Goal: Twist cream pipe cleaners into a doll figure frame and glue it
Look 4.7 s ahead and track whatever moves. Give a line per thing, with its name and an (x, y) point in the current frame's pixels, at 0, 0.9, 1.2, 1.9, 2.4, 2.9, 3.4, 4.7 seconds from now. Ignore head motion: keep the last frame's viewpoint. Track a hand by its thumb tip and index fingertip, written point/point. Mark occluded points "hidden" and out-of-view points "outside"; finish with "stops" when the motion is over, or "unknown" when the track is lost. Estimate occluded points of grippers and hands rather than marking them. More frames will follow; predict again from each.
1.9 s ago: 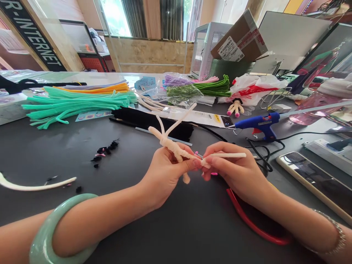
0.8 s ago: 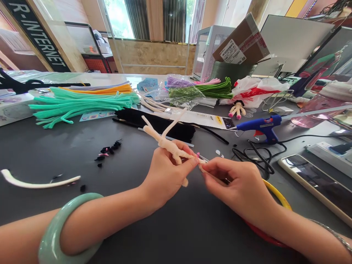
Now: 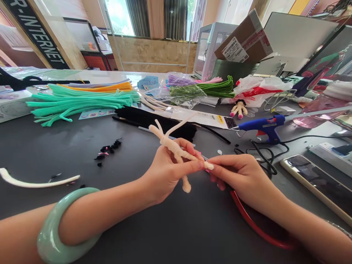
cream pipe cleaner doll frame: (173, 147) (178, 147) (173, 144) (187, 156) (174, 145) (178, 153) (175, 150) (174, 163)
left hand: (209, 166)/(194, 157) (205, 175)/(195, 165) (206, 163)/(189, 155) (201, 180)/(204, 177) (211, 164)/(193, 153) (200, 164)/(201, 164) (203, 164)/(198, 161) (201, 166)/(204, 170)
right hand: (204, 167)/(207, 182) (207, 170)/(209, 183) (199, 175)/(207, 197) (212, 183)/(216, 197) (201, 172)/(200, 189) (196, 182)/(204, 196) (208, 172)/(209, 182) (207, 168)/(210, 169)

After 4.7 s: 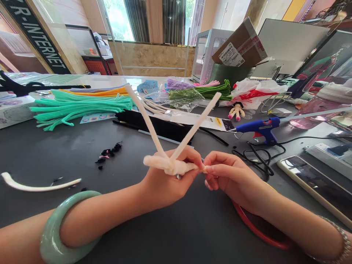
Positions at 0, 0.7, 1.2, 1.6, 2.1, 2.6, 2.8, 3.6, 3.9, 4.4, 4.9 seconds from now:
cream pipe cleaner doll frame: (172, 166) (171, 155) (172, 151) (171, 151) (172, 152) (179, 146) (185, 154) (198, 168) (195, 165) (194, 166) (184, 157)
left hand: (198, 168)/(201, 172) (202, 165)/(196, 163) (205, 166)/(193, 158) (205, 165)/(193, 159) (204, 165)/(195, 162) (200, 157)/(193, 150) (204, 154)/(198, 162) (219, 168)/(210, 175) (214, 164)/(207, 168) (211, 159)/(194, 153) (197, 148)/(178, 144)
right hand: (204, 170)/(207, 171) (204, 171)/(207, 168) (212, 170)/(207, 172) (209, 165)/(207, 172) (205, 166)/(206, 175) (208, 162)/(204, 157) (215, 158)/(207, 148) (209, 162)/(203, 168) (207, 161)/(201, 166) (204, 160)/(202, 167) (214, 154)/(212, 159)

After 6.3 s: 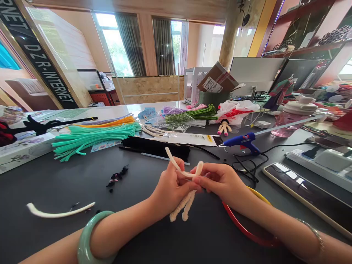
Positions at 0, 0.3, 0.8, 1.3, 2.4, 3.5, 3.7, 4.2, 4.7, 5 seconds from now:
cream pipe cleaner doll frame: (193, 186) (192, 185) (188, 170) (181, 173) (174, 187) stops
short cream pipe cleaner: (59, 215) (59, 215) (59, 215) (59, 215) (44, 194) (202, 170) (198, 179) (219, 212) (230, 195) (225, 184)
left hand: (202, 184)/(181, 171) (190, 174)/(190, 178) (166, 148)/(166, 151) (108, 119)/(106, 127) (21, 207)/outside (151, 209)/(137, 225) (145, 184)/(134, 197) (187, 166)/(184, 169) (124, 158)/(126, 156) (169, 168)/(163, 166)
right hand: (192, 177)/(194, 185) (192, 173)/(193, 180) (184, 159)/(189, 167) (173, 163)/(179, 169) (196, 184)/(200, 191) (208, 150)/(205, 157) (204, 155)/(200, 163) (185, 184)/(198, 199) (194, 175)/(198, 183) (197, 167)/(213, 183)

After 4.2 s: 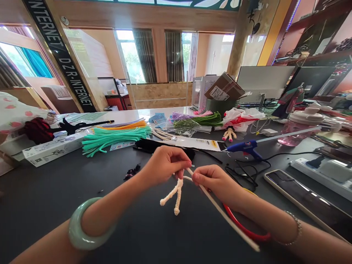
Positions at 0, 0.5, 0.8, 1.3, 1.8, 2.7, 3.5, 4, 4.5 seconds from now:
cream pipe cleaner doll frame: (179, 185) (179, 185) (179, 185) (184, 171) (195, 170) (191, 175) (200, 184) (204, 190) (202, 194)
short cream pipe cleaner: (219, 208) (230, 194) (226, 184) (231, 189) (203, 169) (200, 170) hidden hidden hidden
left hand: (191, 163)/(188, 166) (141, 155)/(142, 154) (176, 165)/(172, 164) (189, 170)/(185, 167) (200, 171)/(195, 169) (197, 168)/(190, 165) (203, 171)/(195, 170) (206, 182)/(200, 182) (207, 181)/(200, 185)
right hand: (189, 175)/(198, 189) (197, 172)/(199, 179) (199, 166)/(213, 180) (200, 168)/(196, 173) (208, 169)/(198, 172) (204, 168)/(197, 169) (204, 172)/(199, 176) (202, 175)/(199, 181) (201, 182)/(200, 184)

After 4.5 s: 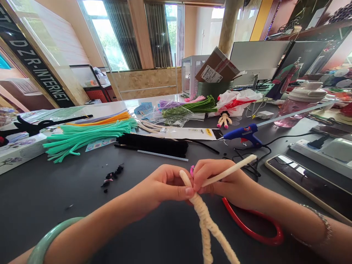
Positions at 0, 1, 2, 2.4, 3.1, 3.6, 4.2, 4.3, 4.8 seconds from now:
cream pipe cleaner doll frame: (199, 204) (196, 205) (197, 186) (198, 188) (195, 176) (182, 166) (180, 175) (181, 178) (186, 187)
short cream pipe cleaner: hidden hidden (218, 184) (216, 184) (223, 190) (199, 202) (194, 200) stops
left hand: (205, 195)/(194, 199) (195, 193)/(190, 195) (193, 179)/(184, 174) (194, 184)/(177, 180) (188, 176)/(177, 173) (169, 164)/(173, 158) (185, 168)/(187, 171) (186, 170)/(189, 173) (195, 180)/(197, 184)
right hand: (196, 190)/(195, 196) (191, 190)/(192, 190) (208, 149)/(210, 148) (211, 161)/(203, 163) (211, 149)/(207, 149) (210, 146)/(207, 148) (206, 156)/(199, 155) (206, 160)/(196, 160) (195, 179)/(194, 177)

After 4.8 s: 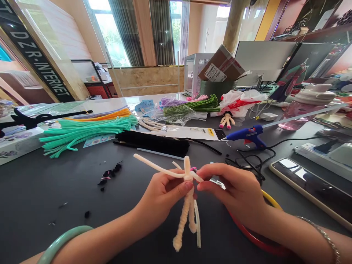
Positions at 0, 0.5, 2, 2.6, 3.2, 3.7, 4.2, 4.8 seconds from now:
cream pipe cleaner doll frame: (189, 190) (186, 193) (178, 185) (178, 186) (177, 187) (177, 187) (181, 193) (180, 192)
left hand: (199, 183)/(200, 187) (198, 184)/(198, 189) (185, 173)/(185, 175) (183, 172)/(185, 177) (181, 173)/(179, 178) (184, 177)/(180, 180) (192, 194)/(187, 198) (188, 187)/(185, 190)
right hand: (198, 182)/(198, 179) (196, 184)/(196, 186) (190, 186)/(194, 190) (191, 183)/(201, 186) (194, 180)/(204, 182) (195, 177)/(201, 170) (192, 195)/(192, 185) (193, 189)/(194, 189)

